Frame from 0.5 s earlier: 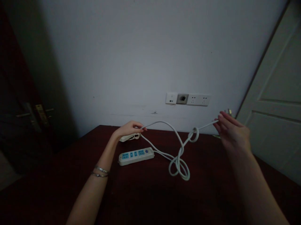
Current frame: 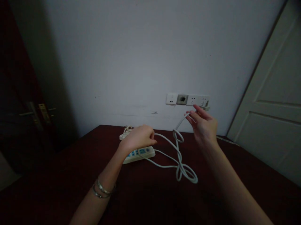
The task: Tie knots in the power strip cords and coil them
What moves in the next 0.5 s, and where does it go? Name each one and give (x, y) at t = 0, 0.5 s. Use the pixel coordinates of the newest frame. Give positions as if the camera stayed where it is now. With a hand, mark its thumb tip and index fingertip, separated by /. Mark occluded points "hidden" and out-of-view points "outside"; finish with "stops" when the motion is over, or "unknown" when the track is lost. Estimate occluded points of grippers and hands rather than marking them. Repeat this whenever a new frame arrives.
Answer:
gray power strip cord with plug: (179, 156) (169, 142)
left hand: (155, 145)/(150, 147) (177, 159)/(178, 159)
right hand: (189, 111)/(193, 105) (178, 98)/(181, 93)

